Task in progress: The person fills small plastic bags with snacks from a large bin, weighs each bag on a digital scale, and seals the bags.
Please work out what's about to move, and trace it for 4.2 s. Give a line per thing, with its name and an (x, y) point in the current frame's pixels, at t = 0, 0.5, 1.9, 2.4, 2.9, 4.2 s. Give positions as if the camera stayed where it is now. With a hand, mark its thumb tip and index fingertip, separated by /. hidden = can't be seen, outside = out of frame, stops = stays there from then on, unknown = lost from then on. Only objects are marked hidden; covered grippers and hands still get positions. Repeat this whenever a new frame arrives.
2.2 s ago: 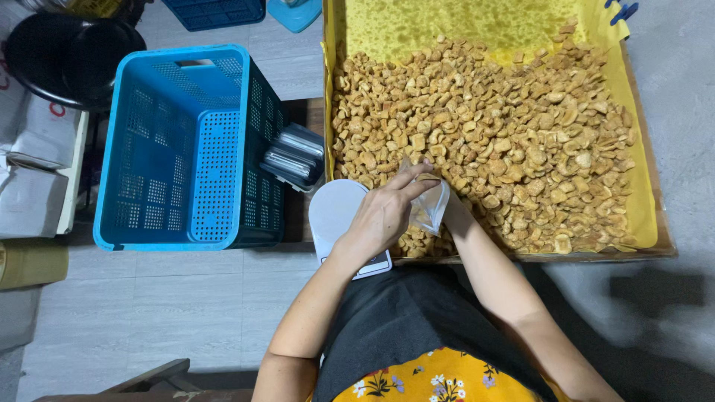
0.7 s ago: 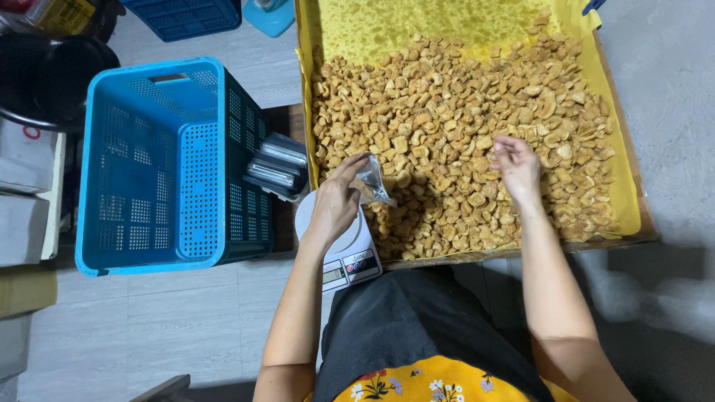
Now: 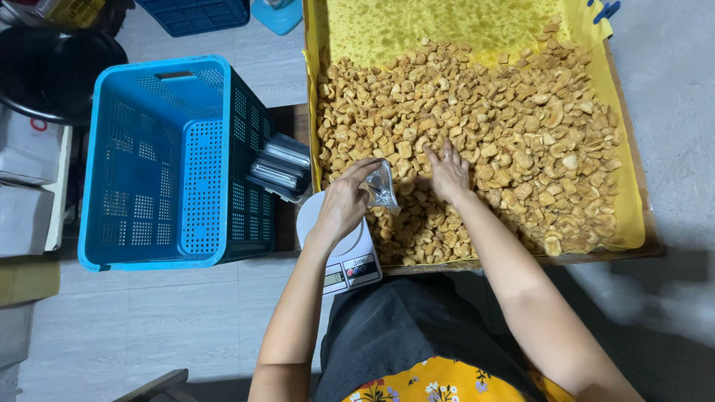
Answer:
clear plastic bag: (381, 188) (382, 187) (388, 165) (385, 163) (396, 160) (383, 153)
left hand: (361, 193)/(379, 163) (360, 192)/(382, 162) (380, 172)/(379, 133) (368, 174)/(372, 138) (387, 169)/(384, 124) (368, 154)/(375, 118)
right hand: (422, 179)/(424, 142) (456, 189)/(426, 163) (484, 141)/(518, 114) (453, 168)/(466, 141) (452, 115)/(446, 113) (413, 215)/(424, 187)

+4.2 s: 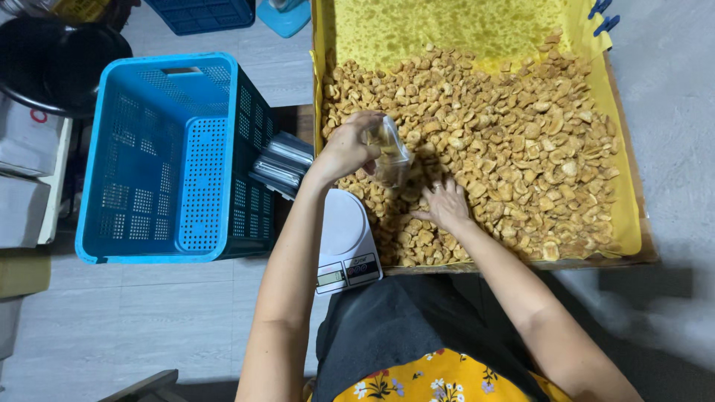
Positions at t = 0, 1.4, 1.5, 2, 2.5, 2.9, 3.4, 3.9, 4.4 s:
clear plastic bag: (388, 153) (408, 166) (406, 164) (398, 160) (384, 158) (382, 158) (396, 165) (391, 162) (388, 159)
left hand: (372, 153)/(380, 119) (407, 158)/(393, 120) (404, 157)/(397, 120) (389, 157)/(393, 122) (368, 164)/(372, 124) (371, 166)/(372, 126) (388, 162)/(383, 121) (380, 164)/(388, 125) (377, 168)/(386, 126)
right hand: (413, 218)/(425, 190) (405, 138)/(399, 124) (405, 140)/(396, 128) (429, 119)/(414, 110) (426, 215)/(403, 191) (411, 210)/(414, 210) (396, 134)/(391, 123) (431, 117)/(429, 107) (430, 164)/(428, 144)

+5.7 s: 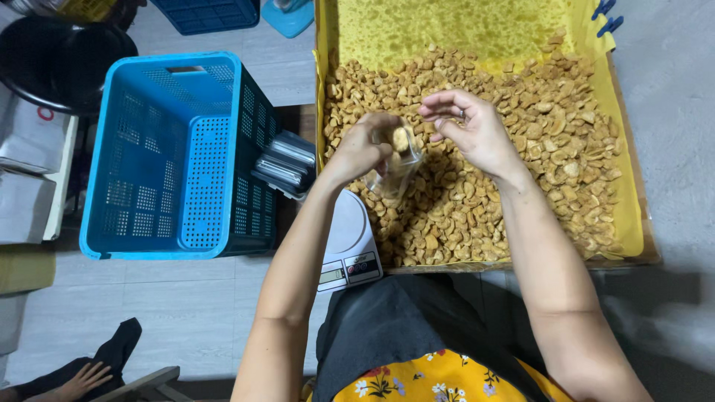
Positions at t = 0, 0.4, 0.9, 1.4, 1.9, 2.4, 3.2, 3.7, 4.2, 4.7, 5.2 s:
clear plastic bag: (398, 160) (393, 154) (372, 156) (372, 156) (387, 161) (371, 169) (334, 198) (330, 218) (317, 221) (319, 223) (326, 217)
left hand: (387, 152)/(403, 121) (373, 158)/(389, 120) (357, 162)/(365, 122) (355, 160)/(366, 120) (368, 158)/(376, 123) (352, 170)/(362, 131) (311, 199)/(300, 168) (318, 213)/(302, 191) (277, 261)/(268, 240) (292, 218)/(288, 202) (303, 217)/(301, 195)
right hand: (437, 117)/(426, 102) (429, 150)/(420, 135) (415, 236)/(420, 216) (434, 206)/(424, 202) (391, 137)/(370, 141) (409, 130)/(400, 117) (418, 205)/(415, 191) (423, 222)/(419, 211) (415, 226)/(412, 215) (405, 252)/(406, 225) (414, 240)/(407, 220)

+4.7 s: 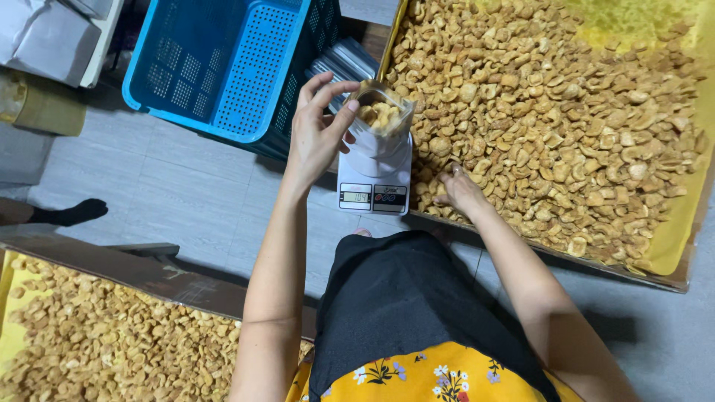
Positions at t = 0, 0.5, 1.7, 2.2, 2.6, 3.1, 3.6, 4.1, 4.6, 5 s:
clear plastic bag: (381, 119) (387, 120) (477, 125) (465, 126) (408, 125) (383, 126) (384, 129) (384, 129) (405, 81) (447, 47)
left hand: (355, 106)/(355, 89) (364, 112)/(367, 90) (461, 119)/(481, 85) (446, 125)/(464, 95) (379, 121)/(395, 86) (361, 121)/(368, 90) (365, 118)/(359, 76) (379, 152)/(368, 108) (382, 35)/(367, 44) outside
right hand: (433, 202)/(442, 176) (446, 193)/(445, 173) (509, 93)/(505, 68) (519, 98)/(513, 90) (447, 171)/(438, 159) (430, 185)/(425, 164) (421, 188)/(419, 166) (433, 189)/(425, 171) (430, 159)/(416, 155) (481, 116)/(463, 99)

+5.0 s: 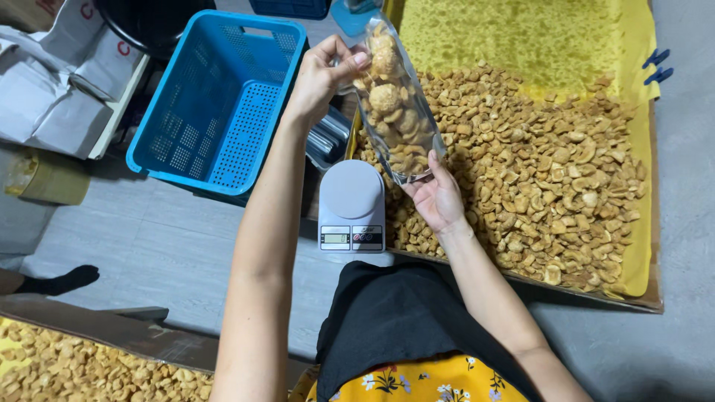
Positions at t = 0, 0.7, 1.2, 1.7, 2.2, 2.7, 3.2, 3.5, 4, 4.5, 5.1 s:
clear plastic bag: (395, 103) (420, 54) (422, 101) (424, 155) (411, 160) (416, 155) (422, 159) (421, 163) (416, 166) stops
left hand: (362, 55)/(350, 65) (410, 82)/(372, 28) (372, 86)/(364, 28) (420, 136)/(415, 128) (422, 145)/(415, 125) (400, 128)/(394, 122) (408, 159)/(418, 129) (407, 168)/(416, 137) (397, 165)/(414, 134) stops
right hand: (434, 155)/(419, 144) (456, 121)/(441, 103) (451, 153)/(446, 136) (437, 196)/(422, 183) (435, 191)/(426, 176) (440, 187)/(431, 172) (450, 195)/(438, 189) (427, 210)/(422, 200) (444, 187)/(438, 184) (468, 126)/(465, 117) (423, 210)/(421, 199)

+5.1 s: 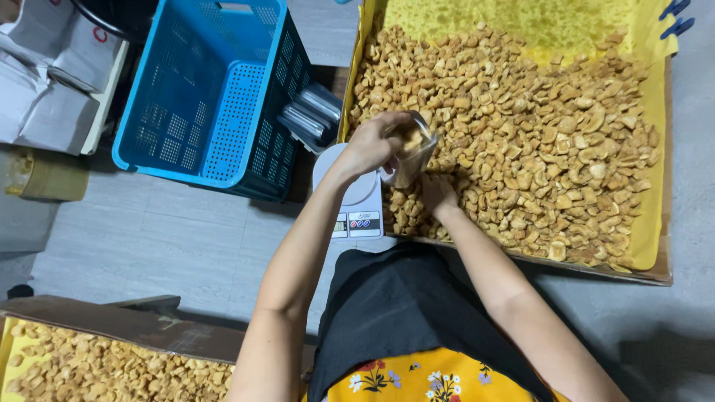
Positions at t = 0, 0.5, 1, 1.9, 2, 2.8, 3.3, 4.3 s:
clear plastic bag: (410, 150) (411, 149) (412, 147) (340, 153) (339, 155) (342, 161) (374, 105) (453, 106)
left hand: (395, 147)/(408, 114) (400, 152)/(415, 117) (395, 150)/(412, 120) (314, 156)/(325, 127) (316, 148)/(322, 121) (339, 172)/(329, 151) (344, 55)/(333, 61) (468, 64)/(455, 64)
right hand: (425, 188)/(422, 177) (455, 156)/(452, 140) (478, 119)/(469, 91) (419, 198)/(417, 187) (417, 198)/(415, 187) (422, 184)/(426, 193) (426, 148)/(406, 140) (467, 163)/(451, 151)

